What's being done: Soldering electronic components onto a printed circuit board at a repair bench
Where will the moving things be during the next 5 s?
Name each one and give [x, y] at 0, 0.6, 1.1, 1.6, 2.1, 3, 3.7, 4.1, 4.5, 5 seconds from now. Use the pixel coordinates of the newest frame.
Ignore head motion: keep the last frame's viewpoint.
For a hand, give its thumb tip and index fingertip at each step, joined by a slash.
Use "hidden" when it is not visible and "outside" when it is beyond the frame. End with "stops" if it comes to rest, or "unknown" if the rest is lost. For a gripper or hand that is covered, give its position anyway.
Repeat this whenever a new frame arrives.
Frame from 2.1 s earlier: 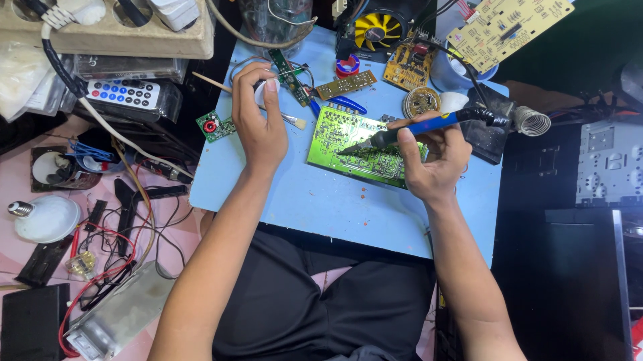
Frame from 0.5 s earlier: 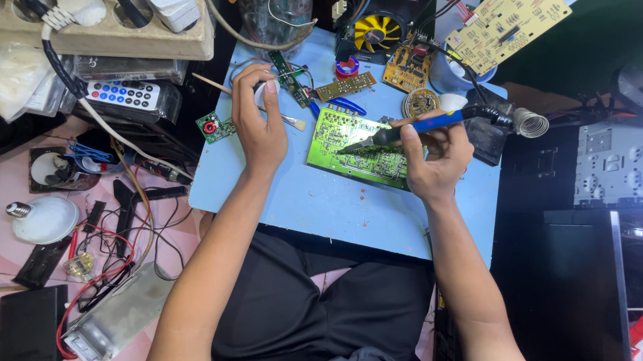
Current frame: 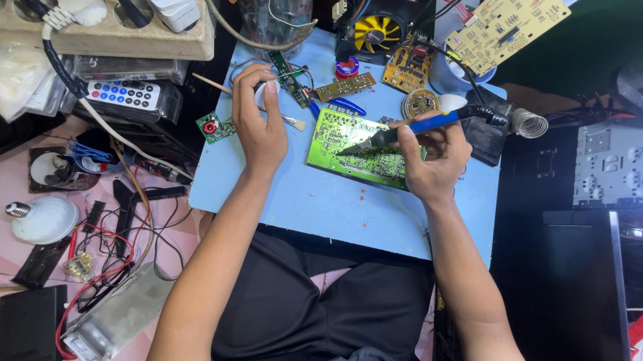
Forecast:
blue-handled soldering iron: [415, 127] [416, 127] [415, 126] [416, 126] [458, 113] [480, 97] [476, 102] [468, 96] [453, 66] [455, 85]
solder wire spool: [265, 96] [265, 95] [265, 95] [264, 96] [269, 94] [295, 93] [333, 94] [340, 81] [340, 81] [327, 70]
left hand: [264, 85]/[274, 79] [263, 84]/[274, 80] [262, 84]/[273, 79] [263, 85]/[273, 80] [269, 81]/[277, 78] [301, 91]/[284, 73] [327, 92]/[336, 68] [337, 92]/[346, 62] [351, 100]/[346, 62] [341, 85]/[331, 56]
right hand: [403, 127]/[417, 122] [406, 126]/[419, 121] [405, 126]/[417, 121] [405, 124]/[418, 121] [459, 107]/[468, 99] [480, 94]/[509, 90] [488, 95]/[499, 90] [460, 94]/[495, 78] [447, 65]/[462, 53] [449, 84]/[465, 70]

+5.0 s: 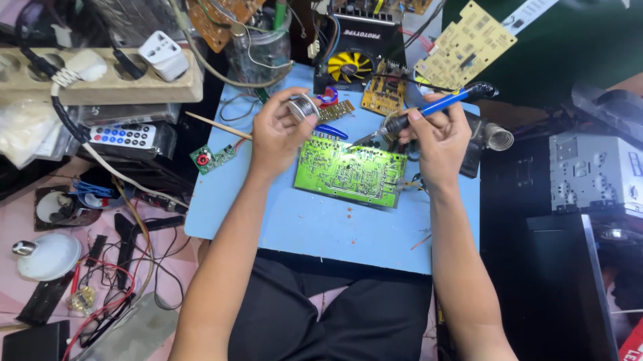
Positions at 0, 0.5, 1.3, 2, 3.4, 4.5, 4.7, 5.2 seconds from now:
blue-handled soldering iron: [419, 112] [419, 116] [403, 88] [406, 84] [419, 119] stops
solder wire spool: [303, 106] [310, 117] [311, 115] [310, 112] [318, 111] [334, 124] stops
left hand: [317, 118]/[306, 93] [322, 132]/[316, 100] [319, 119]/[313, 99] [321, 127]/[313, 96] [330, 124]/[314, 101] [344, 139]/[327, 118] stops
right hand: [413, 112]/[427, 99] [414, 115]/[430, 104] [400, 97]/[403, 83] [400, 93]/[402, 78] [411, 123]/[413, 104] [408, 116]/[421, 112] stops

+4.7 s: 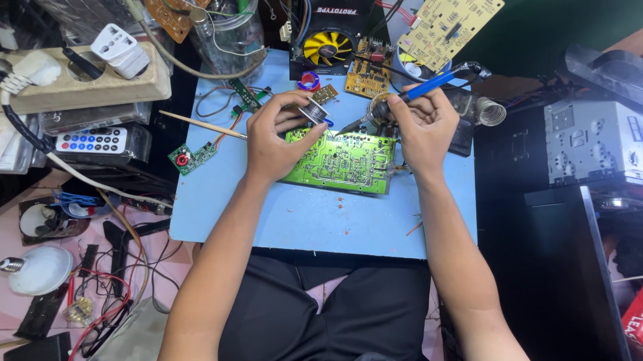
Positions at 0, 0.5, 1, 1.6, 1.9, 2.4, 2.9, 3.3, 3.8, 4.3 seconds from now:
solder wire spool: [312, 111] [311, 109] [310, 107] [303, 103] [297, 101] stops
left hand: [326, 126]/[305, 107] [325, 123]/[303, 105] [324, 120]/[301, 104] [317, 113]/[292, 99] [312, 109]/[286, 99] stops
right hand: [391, 94]/[404, 88] [390, 96]/[402, 90] [391, 95]/[403, 90] [402, 90]/[410, 90] [409, 87]/[415, 88] [406, 87]/[412, 88] stops

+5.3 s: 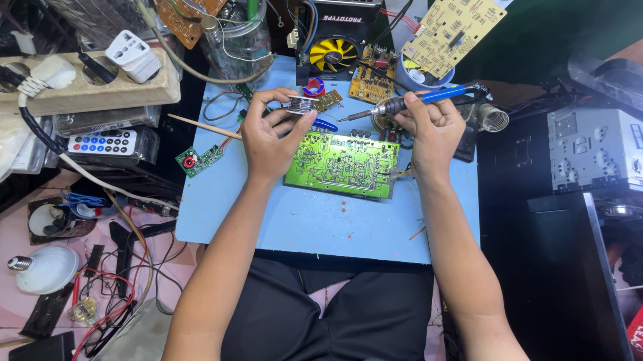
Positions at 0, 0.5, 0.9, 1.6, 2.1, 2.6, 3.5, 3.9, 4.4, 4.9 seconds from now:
right hand: [409, 94]/[414, 95] [407, 94]/[414, 96] [408, 94]/[414, 97] [408, 94]/[413, 95] [409, 95]/[414, 96] [392, 105]/[401, 103] stops

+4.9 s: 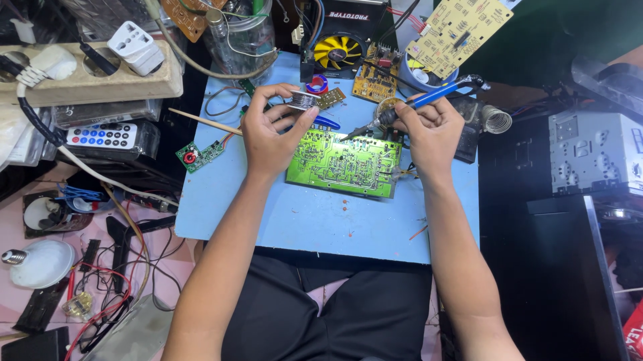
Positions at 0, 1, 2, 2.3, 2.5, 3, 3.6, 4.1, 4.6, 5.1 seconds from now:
left hand: [318, 108]/[292, 99] [318, 110]/[292, 100] [317, 109]/[291, 100] [318, 109]/[292, 99] [318, 109]/[292, 100] [318, 109]/[292, 100] [318, 109]/[292, 100] [317, 109]/[294, 95] [321, 115]/[316, 97] [300, 110]/[303, 86]
right hand: [398, 103]/[408, 101] [396, 104]/[407, 102] [397, 102]/[408, 101] [398, 101]/[409, 102] [396, 101]/[408, 102] [398, 99]/[411, 100] [401, 98]/[412, 99] [406, 95]/[415, 96] [402, 97]/[410, 98] [414, 98]/[413, 97]

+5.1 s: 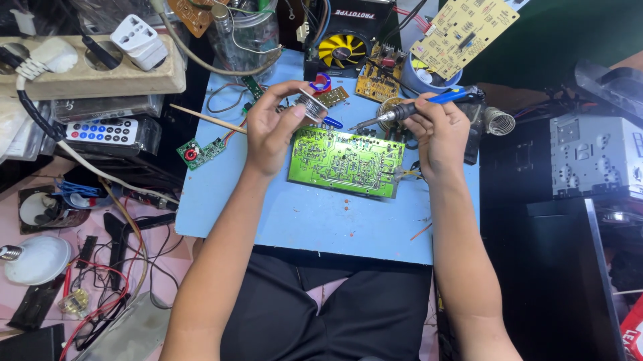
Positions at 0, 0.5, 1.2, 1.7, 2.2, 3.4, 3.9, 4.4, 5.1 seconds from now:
left hand: [305, 109]/[308, 84] [323, 117]/[312, 91] [327, 118]/[313, 87] [330, 119]/[315, 88] [330, 117]/[315, 88] [331, 117]/[316, 88] stops

